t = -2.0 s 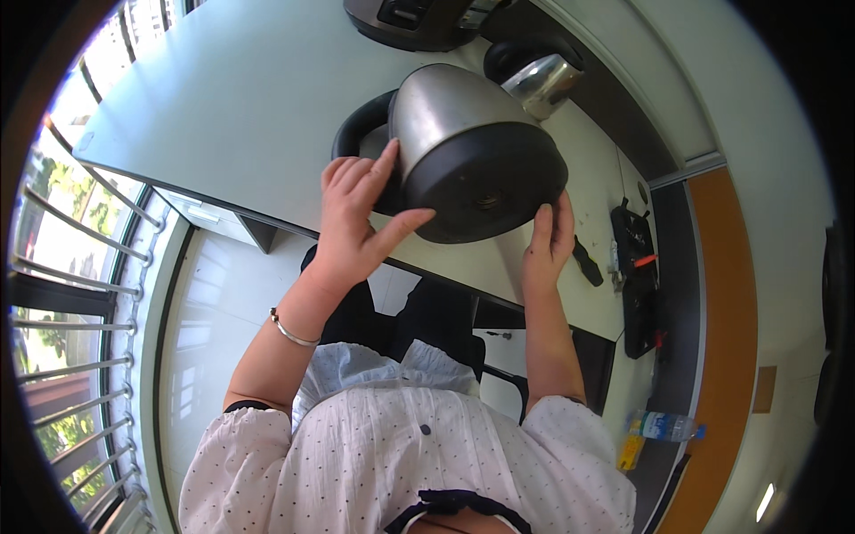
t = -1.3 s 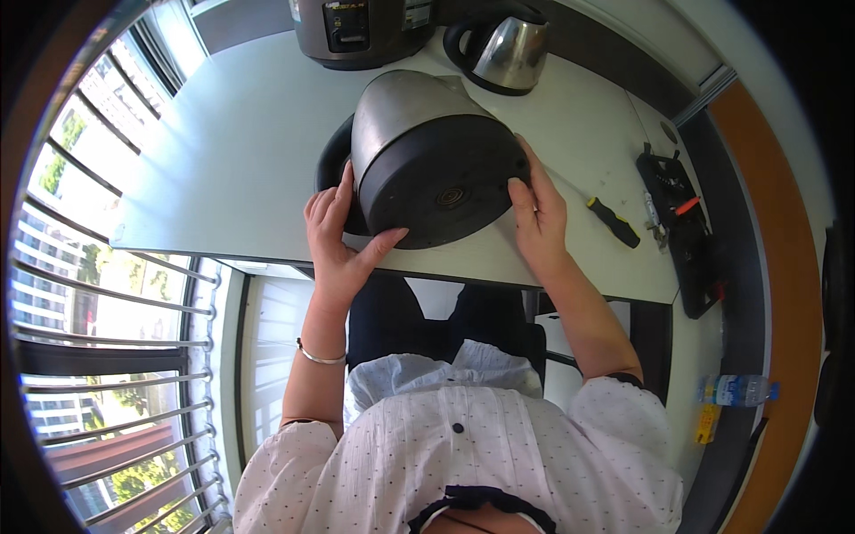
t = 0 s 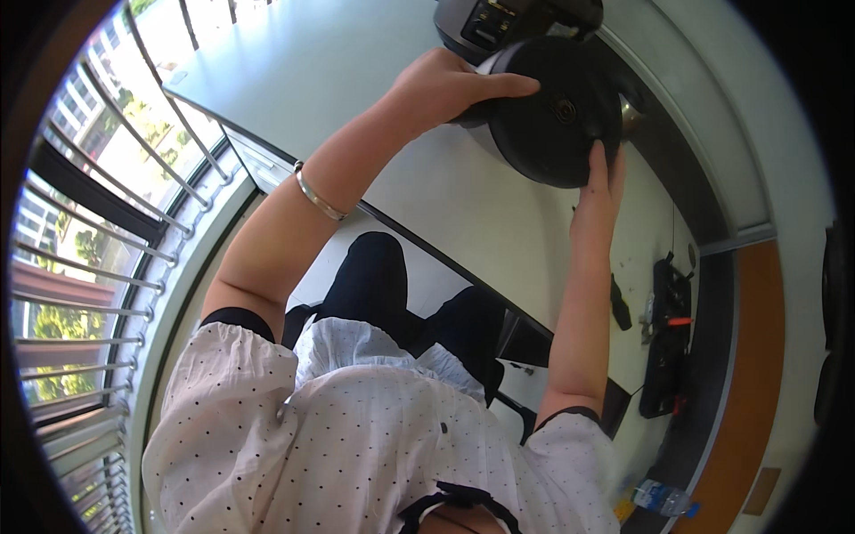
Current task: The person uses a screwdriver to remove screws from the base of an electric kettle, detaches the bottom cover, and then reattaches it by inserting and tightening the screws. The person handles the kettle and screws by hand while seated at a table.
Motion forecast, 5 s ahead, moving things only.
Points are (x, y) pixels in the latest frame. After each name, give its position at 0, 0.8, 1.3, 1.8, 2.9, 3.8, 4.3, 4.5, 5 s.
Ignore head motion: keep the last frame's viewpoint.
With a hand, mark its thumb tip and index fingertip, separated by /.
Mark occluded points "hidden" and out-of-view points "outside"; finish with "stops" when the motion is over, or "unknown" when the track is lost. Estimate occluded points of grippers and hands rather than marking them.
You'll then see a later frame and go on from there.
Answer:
large steel electric kettle with black base: (545, 109) (551, 131) (548, 123) (512, 83) (496, 127) (500, 134) (500, 137) (502, 141) (514, 142)
left hand: (520, 95)/(479, 100) (509, 55)/(492, 127) (528, 146)/(480, 111) (463, 48)/(449, 62) (428, 136)/(423, 115) (442, 148)/(431, 114) (445, 149)/(437, 107) (449, 160)/(442, 109) (457, 154)/(445, 108)
right hand: (599, 140)/(607, 127) (611, 168)/(609, 155) (600, 155)/(597, 145) (610, 163)/(573, 129) (579, 160)/(574, 135) (559, 146)/(579, 119) (564, 155)/(579, 127) (567, 160)/(576, 130) (581, 158)/(588, 134)

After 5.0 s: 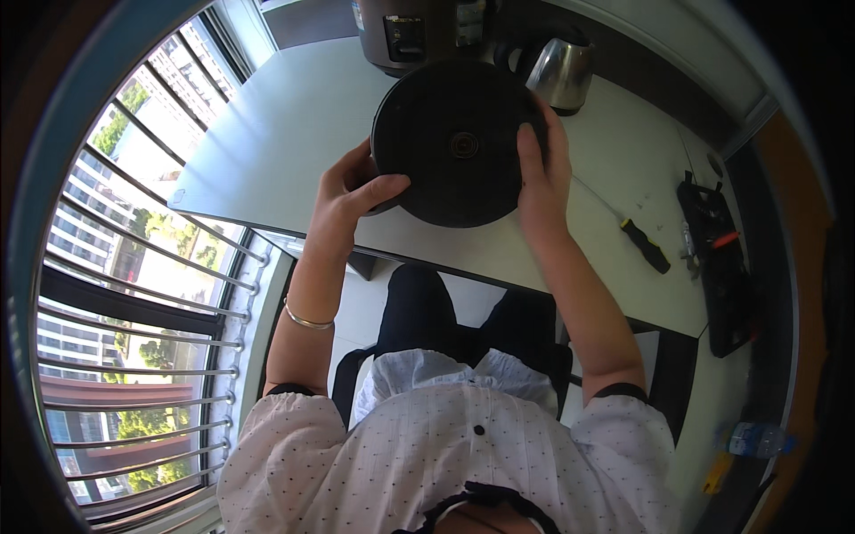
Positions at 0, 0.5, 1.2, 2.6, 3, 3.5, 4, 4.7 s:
large steel electric kettle with black base: (458, 143) (503, 163) (499, 174) (493, 150) (490, 147) (488, 145) (486, 154) (488, 159)
left hand: (406, 181)/(393, 141) (449, 182)/(436, 146) (439, 196)/(418, 143) (424, 194)/(413, 116) (423, 196)/(410, 118) (424, 195)/(409, 121) stops
right hand: (525, 127)/(529, 98) (583, 152)/(586, 123) (541, 173)/(585, 139) (527, 150)/(570, 96) (523, 144)/(562, 89) (537, 120)/(554, 82) (532, 137)/(559, 96) (532, 143)/(561, 99)

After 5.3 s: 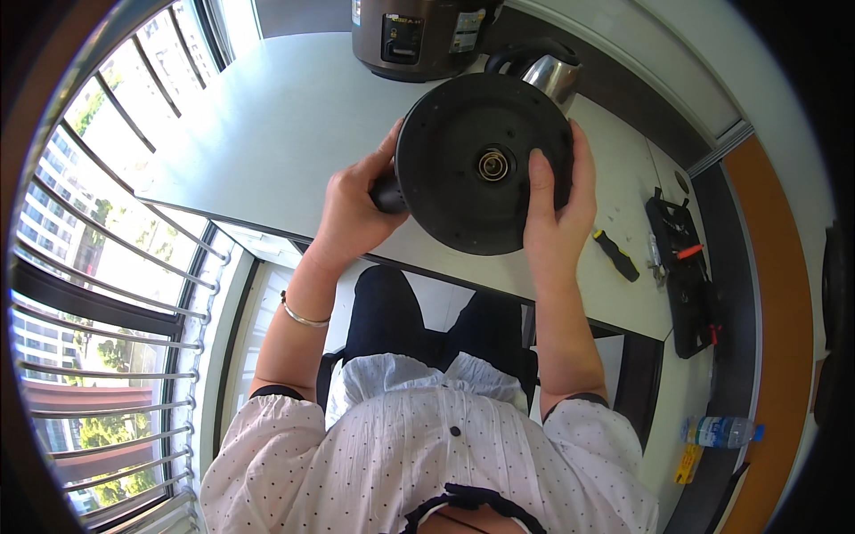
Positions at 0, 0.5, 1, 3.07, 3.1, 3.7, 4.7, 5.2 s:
large steel electric kettle with black base: (484, 163) (481, 164) (483, 161) (491, 176) (491, 175) (490, 174) (487, 174) (466, 172)
left hand: (411, 199)/(407, 122) (410, 199)/(408, 126) (408, 197)/(406, 123) (413, 210)/(409, 136) (413, 211)/(409, 136) (413, 227)/(410, 131) (423, 221)/(400, 132) (410, 218)/(384, 133)
right hand: (534, 156)/(568, 127) (535, 160)/(570, 132) (536, 156)/(573, 129) (539, 179)/(579, 142) (539, 180)/(580, 142) (531, 184)/(575, 128) (529, 181)/(562, 129) (511, 175)/(544, 129)

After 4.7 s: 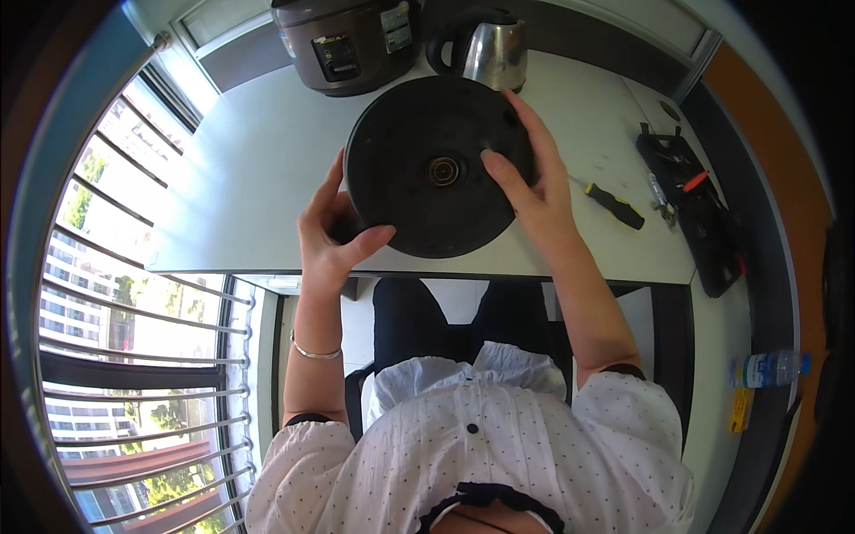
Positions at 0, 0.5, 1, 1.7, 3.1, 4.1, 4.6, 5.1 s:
large steel electric kettle with black base: (440, 166) (421, 169) (415, 173) (445, 175) (450, 184) (449, 188) (446, 183) (446, 179)
left hand: (389, 231)/(350, 151) (381, 230)/(338, 156) (382, 229)/(338, 154) (392, 224)/(372, 150) (400, 233)/(370, 159) (383, 223)/(369, 164) (371, 207)/(365, 168) (371, 201)/(366, 159)
right hand: (482, 160)/(502, 94) (464, 159)/(487, 101) (457, 163)/(481, 104) (493, 172)/(531, 105) (484, 194)/(531, 115) (502, 197)/(539, 138) (514, 190)/(533, 132) (519, 180)/(528, 125)

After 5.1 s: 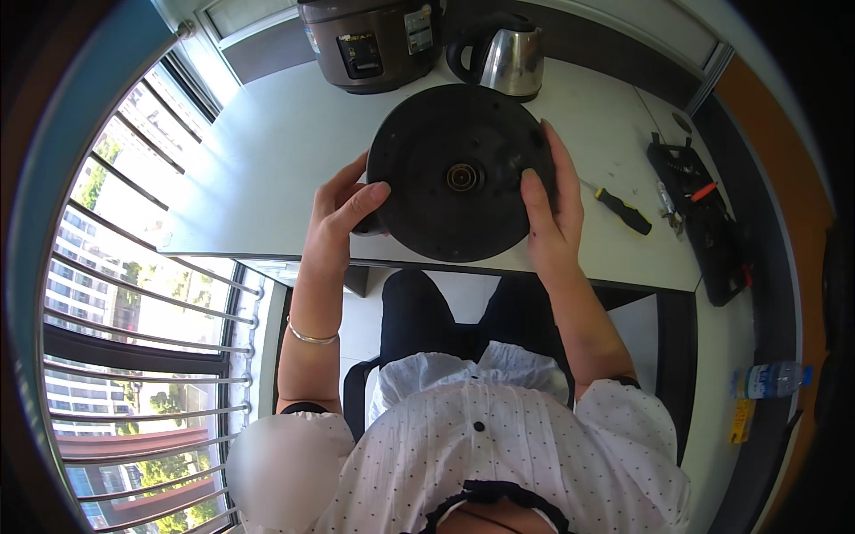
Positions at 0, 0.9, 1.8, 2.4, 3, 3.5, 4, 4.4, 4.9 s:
left hand: (389, 188)/(384, 152) (399, 203)/(385, 148) (396, 204)/(387, 149) (391, 198)/(387, 150) (391, 199)/(380, 152) (390, 199)/(379, 151) (395, 203)/(379, 153) stops
right hand: (529, 176)/(540, 125) (529, 169)/(543, 117) (523, 155)/(535, 107) (519, 150)/(529, 104) (526, 164)/(540, 116) (529, 169)/(544, 126) (528, 164)/(543, 119) (529, 170)/(545, 125) (529, 172)/(548, 126)

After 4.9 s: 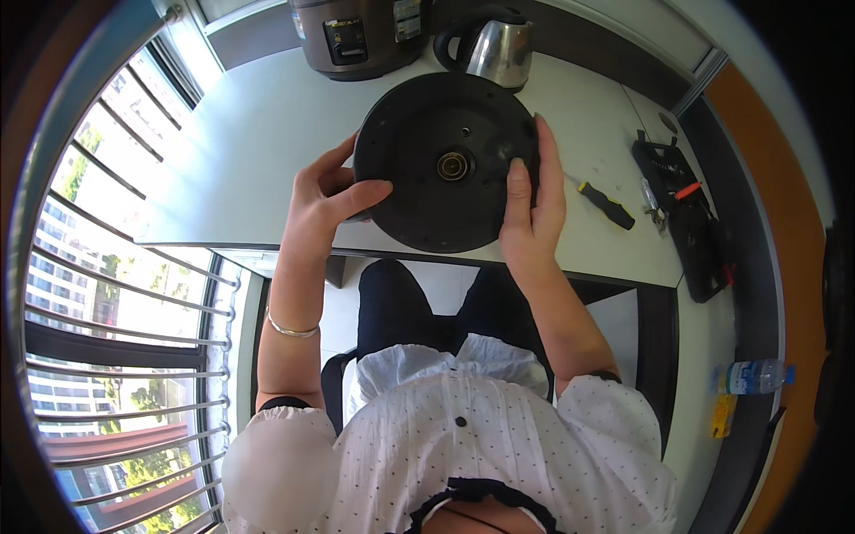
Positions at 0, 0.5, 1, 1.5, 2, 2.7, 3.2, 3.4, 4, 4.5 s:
left hand: (381, 189)/(370, 136) (382, 197)/(372, 142) (387, 204)/(373, 140) (387, 194)/(373, 138) (394, 185)/(373, 142) (409, 203)/(375, 142) (410, 210)/(382, 140) (406, 209)/(384, 150) (402, 205)/(382, 169) (404, 193)/(381, 150)
right hand: (515, 162)/(536, 117) (518, 168)/(530, 123) (510, 146)/(519, 117) (521, 143)/(527, 115) (524, 142)/(529, 115) (526, 141)/(531, 114) (520, 147)/(528, 118) (517, 145)/(522, 117) (509, 167)/(522, 126) (490, 198)/(521, 135)

